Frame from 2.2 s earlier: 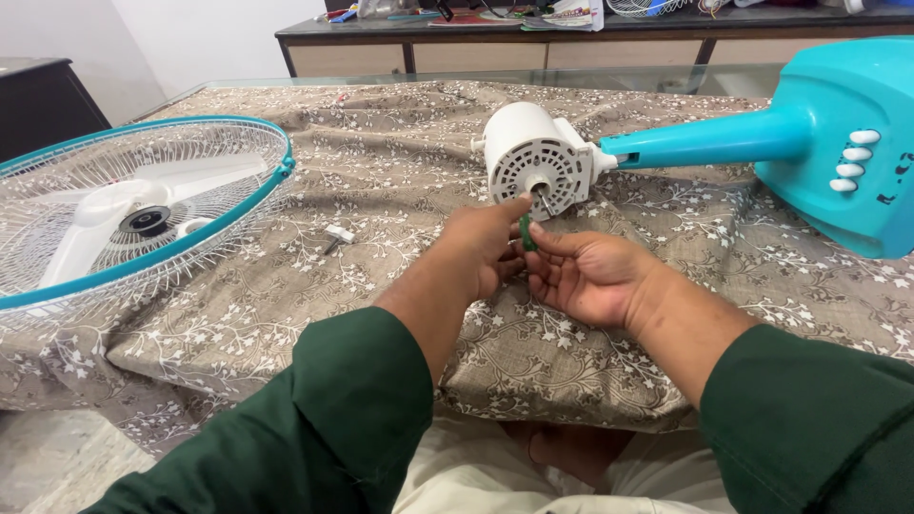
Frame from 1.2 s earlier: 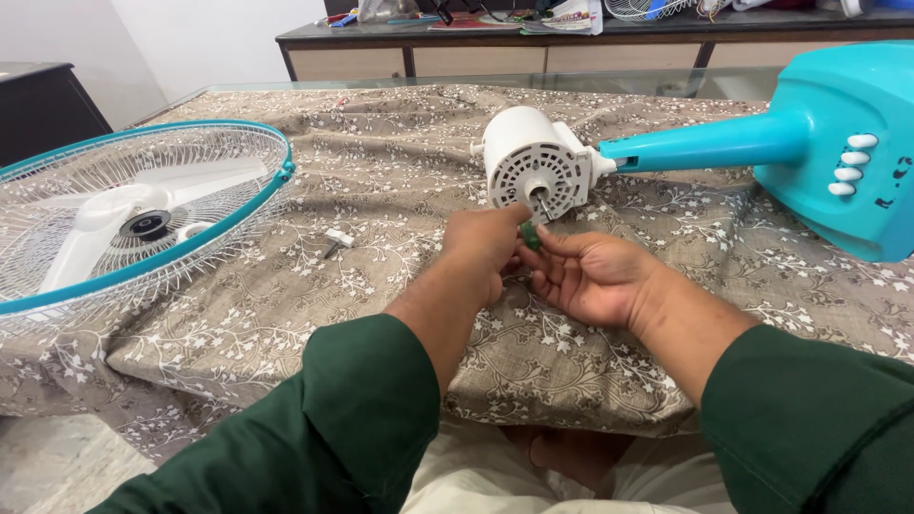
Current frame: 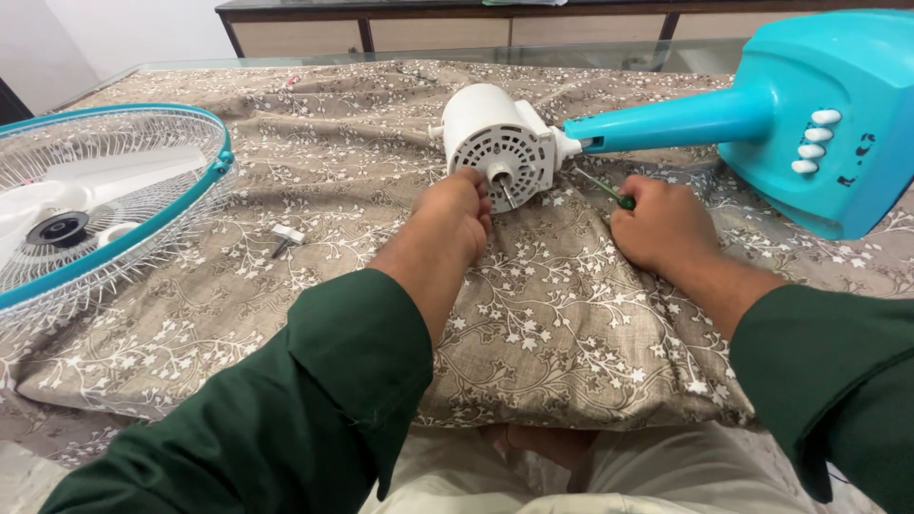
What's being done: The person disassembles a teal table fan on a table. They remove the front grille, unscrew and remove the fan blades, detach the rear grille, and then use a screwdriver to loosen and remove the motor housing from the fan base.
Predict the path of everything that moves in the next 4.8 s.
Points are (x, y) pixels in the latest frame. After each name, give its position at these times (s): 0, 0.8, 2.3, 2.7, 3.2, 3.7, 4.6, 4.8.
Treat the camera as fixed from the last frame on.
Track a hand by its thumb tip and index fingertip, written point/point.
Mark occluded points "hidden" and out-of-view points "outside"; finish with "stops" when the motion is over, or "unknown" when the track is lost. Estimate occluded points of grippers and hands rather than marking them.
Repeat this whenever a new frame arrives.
green screwdriver: (617, 197) (616, 199) (615, 201) (615, 201) (616, 199) (647, 207) (639, 208) (644, 202)
left hand: (476, 171)/(482, 181) (475, 170)/(481, 179) (456, 177)/(478, 177) (462, 176)/(477, 179) (378, 188)/(393, 202) (241, 245)/(235, 248) (312, 233)/(293, 218) (431, 208)/(404, 168)
right hand: (620, 213)/(621, 197) (618, 215)/(619, 203) (617, 216)/(618, 204) (617, 216)/(617, 204) (618, 215)/(621, 201) (640, 222)/(642, 204) (640, 222)/(641, 209) (640, 215)/(645, 199)

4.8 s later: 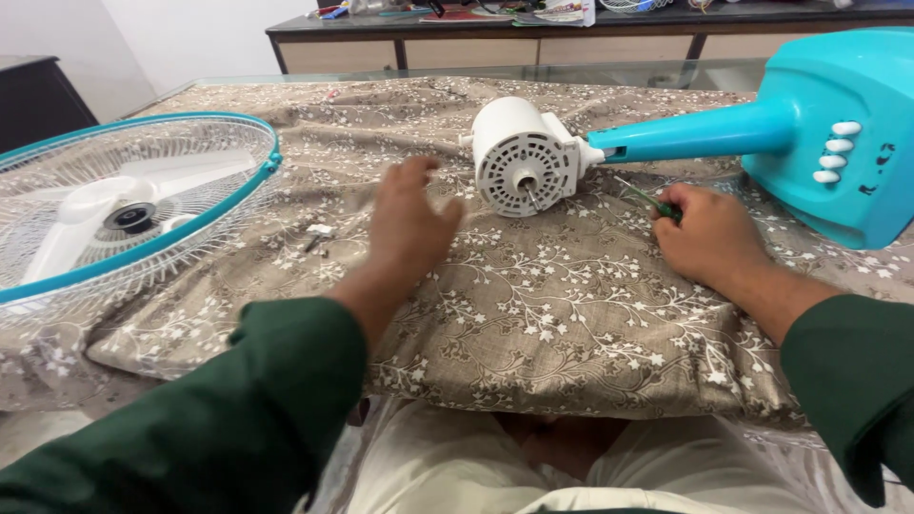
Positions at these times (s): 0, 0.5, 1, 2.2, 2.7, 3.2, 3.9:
green screwdriver: (660, 207) (654, 184) (579, 169) (543, 129) (547, 141) (583, 138) hidden
teal table fan body with white motor: (714, 133) (707, 126) (701, 128) (664, 134) (726, 115) (721, 126) (671, 132)
left hand: (458, 208)/(435, 172) (517, 201)/(483, 116) (527, 200)/(470, 130) (531, 198)/(489, 133) stops
right hand: (656, 219)/(661, 204) (641, 189)/(653, 178) (563, 171)/(570, 162) (541, 119)/(559, 109) (556, 138)/(570, 135) (565, 152)/(575, 138) (565, 132)/(575, 119)

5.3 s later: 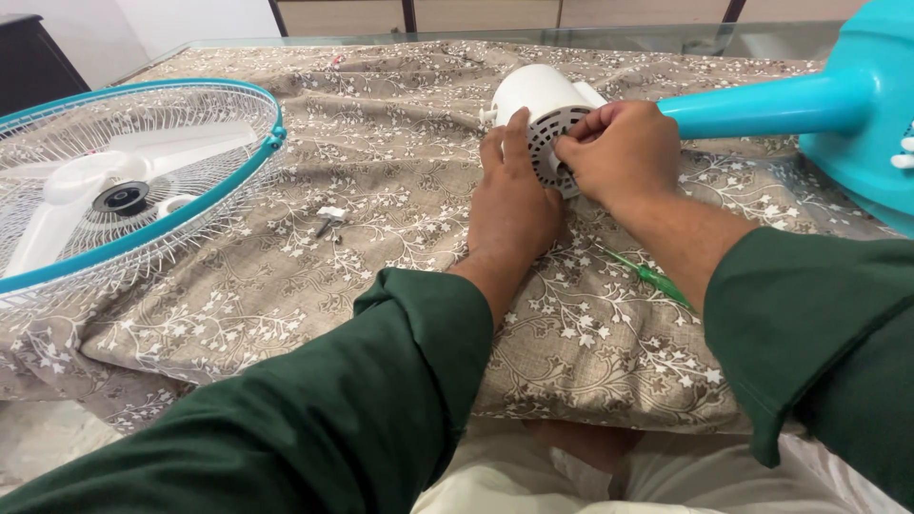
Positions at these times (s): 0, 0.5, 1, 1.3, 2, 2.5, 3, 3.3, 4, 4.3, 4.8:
green screwdriver: (650, 277) (650, 277) (650, 277) hidden hidden hidden hidden (632, 273) (648, 245) (656, 243) (657, 241)
teal table fan body with white motor: (743, 109) (737, 108) (784, 107) (791, 116) (791, 116) (791, 116) (791, 116) (791, 116) (785, 102) (763, 83) (747, 82)
left hand: (550, 194)/(521, 110) (549, 199)/(520, 110) (547, 191)/(504, 115) (516, 172)/(482, 117) (497, 250)/(497, 239) (316, 249)/(295, 223) (389, 205)/(378, 182) (538, 228)/(516, 130) (570, 171)/(541, 79) (568, 76)/(528, 24) (586, 49)/(589, 27)
right hand: (558, 143)/(574, 145) (555, 139)/(574, 150) (580, 174)/(596, 182) (577, 241)/(591, 241) (550, 280)/(563, 265) (546, 284)/(558, 275) (607, 278)/(631, 261) (645, 296)/(673, 290) (660, 265)/(678, 264) (669, 259)/(684, 265) (673, 254)/(687, 263)

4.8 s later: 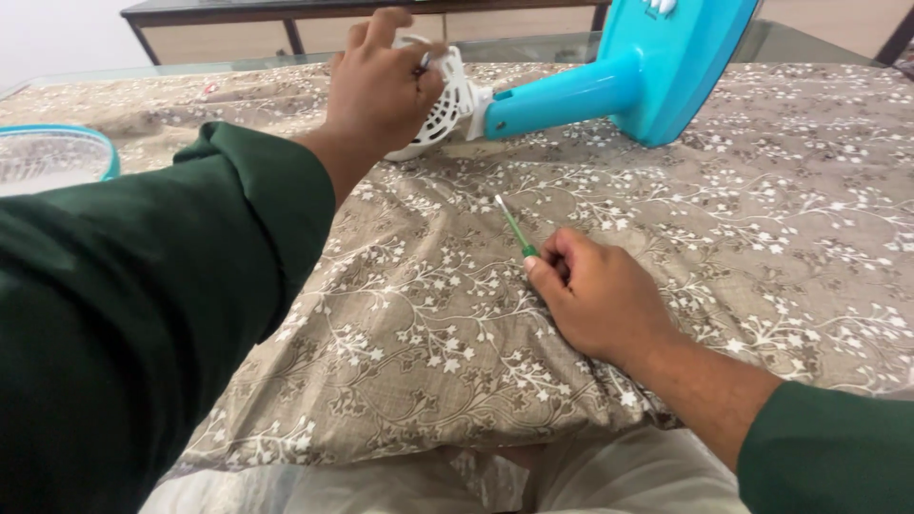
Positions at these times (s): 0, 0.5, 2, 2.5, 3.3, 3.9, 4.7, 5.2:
green screwdriver: (527, 248) (528, 247) outside (482, 5) (475, 9) outside outside outside
teal table fan body with white motor: (578, 94) (585, 91) (557, 93) (539, 107) (608, 30) stops
left hand: (433, 72)/(435, 50) outside/(411, 31) (413, 57)/(433, 59) (417, 60)/(437, 62) outside/(435, 14) outside outside outside
right hand: (532, 263)/(551, 268) (532, 261)/(548, 267) outside outside/(468, 19) outside/(458, 21) outside/(456, 27) (471, 45)/(451, 48) (464, 47)/(448, 42)

